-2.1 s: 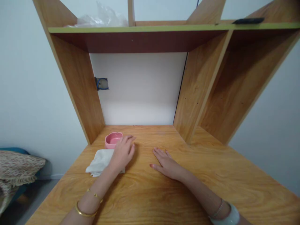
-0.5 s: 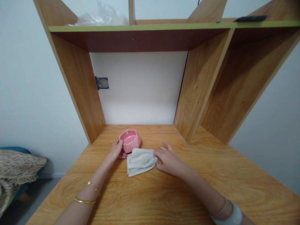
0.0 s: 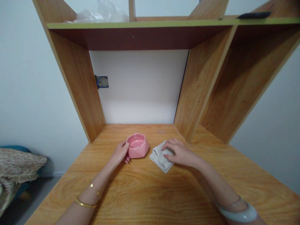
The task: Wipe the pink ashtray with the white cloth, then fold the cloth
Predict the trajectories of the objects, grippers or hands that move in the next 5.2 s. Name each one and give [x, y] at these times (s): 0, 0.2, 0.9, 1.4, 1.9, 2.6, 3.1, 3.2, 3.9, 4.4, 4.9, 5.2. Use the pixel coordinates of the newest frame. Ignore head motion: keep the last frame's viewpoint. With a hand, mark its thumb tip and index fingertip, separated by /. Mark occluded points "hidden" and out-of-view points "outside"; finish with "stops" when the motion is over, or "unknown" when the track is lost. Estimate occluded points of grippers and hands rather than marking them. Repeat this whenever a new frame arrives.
pink ashtray: [138, 146] [139, 148] [140, 150] [142, 151] [144, 154] [147, 156] [151, 147] [150, 147] [149, 156] [149, 152] [150, 146] [150, 149]
white cloth: [162, 156] [162, 157] [163, 157] [166, 152] [167, 149] [155, 156] [160, 156] [160, 157] [161, 160] stops
left hand: [131, 144]/[133, 147] [131, 145]/[133, 149] [132, 147]/[136, 148] [133, 146]/[138, 149] [136, 149]/[140, 148] [143, 154]/[143, 143] [152, 158]/[142, 138] [154, 158]/[143, 138] [151, 164]/[147, 141] [150, 157]/[140, 136] [153, 160]/[141, 137] [150, 161]/[141, 137]
right hand: [168, 158]/[163, 151] [168, 174]/[160, 155] [168, 159]/[162, 156] [169, 140]/[168, 141] [172, 135]/[169, 135] [155, 152]/[158, 136] [161, 148]/[161, 137] [160, 149]/[160, 137] [158, 148]/[162, 132] [159, 150]/[159, 136] [158, 150]/[162, 135] [158, 150]/[164, 134]

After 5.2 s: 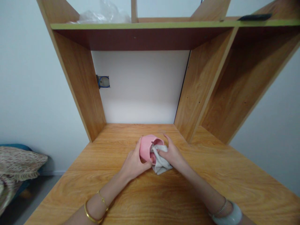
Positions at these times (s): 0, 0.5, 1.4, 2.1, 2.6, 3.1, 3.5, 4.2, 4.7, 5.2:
pink ashtray: [150, 148] [149, 152] [150, 155] [152, 155] [153, 145] [151, 154] [150, 153] [150, 148] [151, 158] [151, 146]
white cloth: [160, 160] [161, 160] [161, 163] [163, 163] [162, 162] [163, 166] [161, 165] [160, 165] [162, 169] [160, 167]
left hand: [150, 161]/[142, 136] [148, 161]/[141, 137] [151, 163]/[144, 141] [154, 162]/[145, 139] [156, 163]/[145, 143] [151, 163]/[145, 142] [151, 159]/[144, 139] [150, 162]/[143, 138] [150, 166]/[148, 144] [153, 160]/[141, 137]
right hand: [158, 149]/[164, 134] [159, 148]/[163, 131] [155, 154]/[160, 134] [161, 150]/[161, 133] [158, 145]/[162, 133] [160, 150]/[162, 131] [161, 150]/[160, 134] [157, 150]/[162, 134] [160, 152]/[157, 135] [162, 148]/[162, 134]

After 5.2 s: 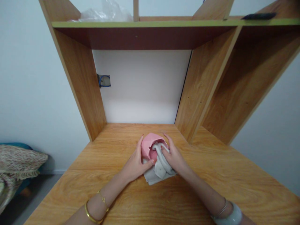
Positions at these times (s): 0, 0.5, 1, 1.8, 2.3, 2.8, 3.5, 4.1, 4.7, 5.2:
pink ashtray: [152, 146] [153, 152] [147, 148] [139, 142] [152, 150] [173, 139] [177, 140] stops
white cloth: [161, 167] [163, 167] [159, 165] [151, 174] [155, 178] [155, 178] [155, 178] [155, 178] [153, 173] [158, 170]
left hand: [154, 160]/[142, 137] [156, 167]/[148, 141] unknown
right hand: [163, 148]/[163, 134] [162, 147]/[166, 132] [161, 146]/[166, 133] [150, 154]/[152, 152] [160, 150]/[155, 144] [182, 139]/[179, 134] [186, 139]/[183, 135] [182, 136]/[181, 131] [159, 150]/[162, 155] [166, 150]/[165, 142]

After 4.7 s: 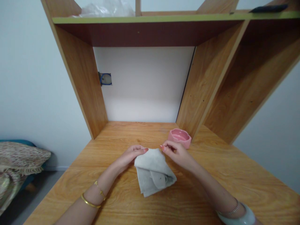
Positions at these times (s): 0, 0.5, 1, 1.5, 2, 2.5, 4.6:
white cloth: [154, 171] [159, 168] [165, 170] [160, 171] [147, 165] [145, 165] [143, 168]
left hand: [149, 151]/[147, 156] [151, 154]/[158, 147] [151, 165]/[152, 158] [143, 169]/[148, 162] [132, 162]/[137, 157] [132, 163]/[137, 157] [135, 144]/[132, 156]
right hand: [161, 148]/[163, 153] [167, 148]/[166, 141] [187, 149]/[174, 138] [176, 158]/[187, 165] [165, 157]/[177, 165] [163, 159]/[167, 161] [137, 155]/[134, 148]

